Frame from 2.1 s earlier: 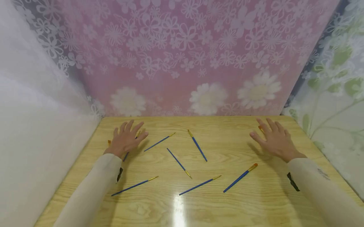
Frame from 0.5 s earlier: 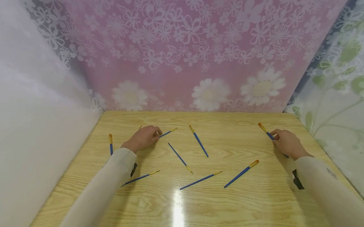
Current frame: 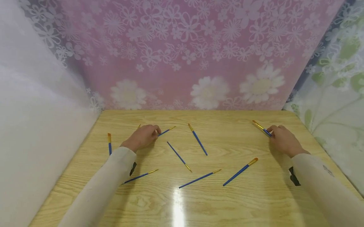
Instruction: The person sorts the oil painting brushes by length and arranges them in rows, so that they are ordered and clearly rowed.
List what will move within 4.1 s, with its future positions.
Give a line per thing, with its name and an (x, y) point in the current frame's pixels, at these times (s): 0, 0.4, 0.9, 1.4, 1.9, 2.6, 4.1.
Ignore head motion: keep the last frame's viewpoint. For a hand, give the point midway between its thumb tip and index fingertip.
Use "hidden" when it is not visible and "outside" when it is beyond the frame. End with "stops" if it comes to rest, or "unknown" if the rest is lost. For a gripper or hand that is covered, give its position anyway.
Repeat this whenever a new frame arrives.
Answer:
wide flat blue paintbrush: (268, 134) (261, 130) (250, 130) (239, 130) (228, 135) (224, 137) (223, 136)
right hand: (273, 134) (265, 130) (252, 128) (241, 129) (230, 133) (227, 135) (241, 155)

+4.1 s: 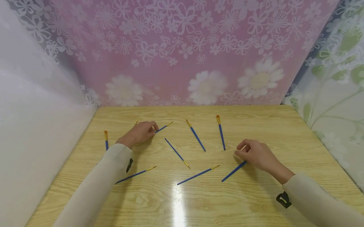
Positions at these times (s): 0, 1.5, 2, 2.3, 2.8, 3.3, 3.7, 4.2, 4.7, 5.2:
medium blue paintbrush: (239, 168) (249, 163) (247, 156) (243, 149) (224, 136) (215, 130) stops
right hand: (239, 151) (250, 162) (249, 157) (243, 145) (225, 132) (217, 125) (216, 125) (217, 129) (216, 128) (214, 136)

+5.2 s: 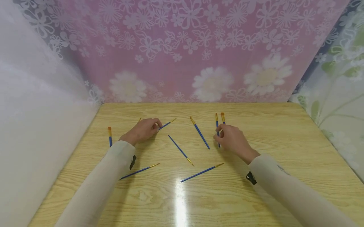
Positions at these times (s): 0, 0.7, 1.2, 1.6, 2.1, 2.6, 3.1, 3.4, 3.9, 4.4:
thin blue paintbrush: (202, 172) (202, 172) (209, 179) (221, 178) (226, 171) (238, 172) (237, 175) stops
right hand: (219, 134) (211, 166) (210, 174) (219, 175) (226, 171) (236, 163) (235, 167) stops

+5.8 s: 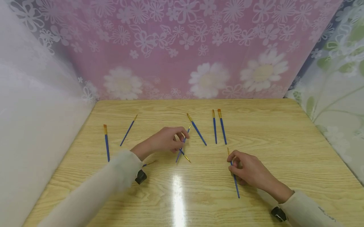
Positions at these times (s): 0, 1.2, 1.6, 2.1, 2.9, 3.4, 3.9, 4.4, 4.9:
thin blue paintbrush: (183, 144) (221, 171) stops
left hand: (190, 142) (227, 171) (228, 174) (228, 174) (227, 174) (214, 162) (193, 149) (183, 149) (182, 149)
right hand: (231, 165) (231, 165) (231, 165) (231, 165) (231, 140) (227, 125) (225, 122) stops

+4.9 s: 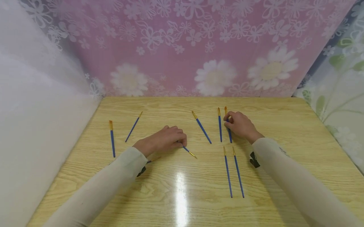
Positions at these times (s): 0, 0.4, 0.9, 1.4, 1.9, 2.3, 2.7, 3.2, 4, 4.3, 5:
thin blue paintbrush: (183, 146) (183, 146) (185, 144) (191, 159) (209, 164) (219, 171) stops
left hand: (187, 147) (188, 146) (192, 144) (201, 151) (216, 160) (225, 169) (226, 170) (226, 171) (206, 135) (206, 128) (202, 127)

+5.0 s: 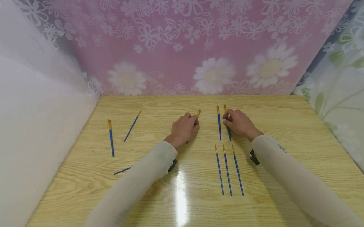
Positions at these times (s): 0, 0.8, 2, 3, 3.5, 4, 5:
medium blue paintbrush: (194, 125) (192, 118) (213, 121) stops
left hand: (202, 126) (198, 119) (219, 117) (219, 116) (197, 113) (161, 110) (141, 121)

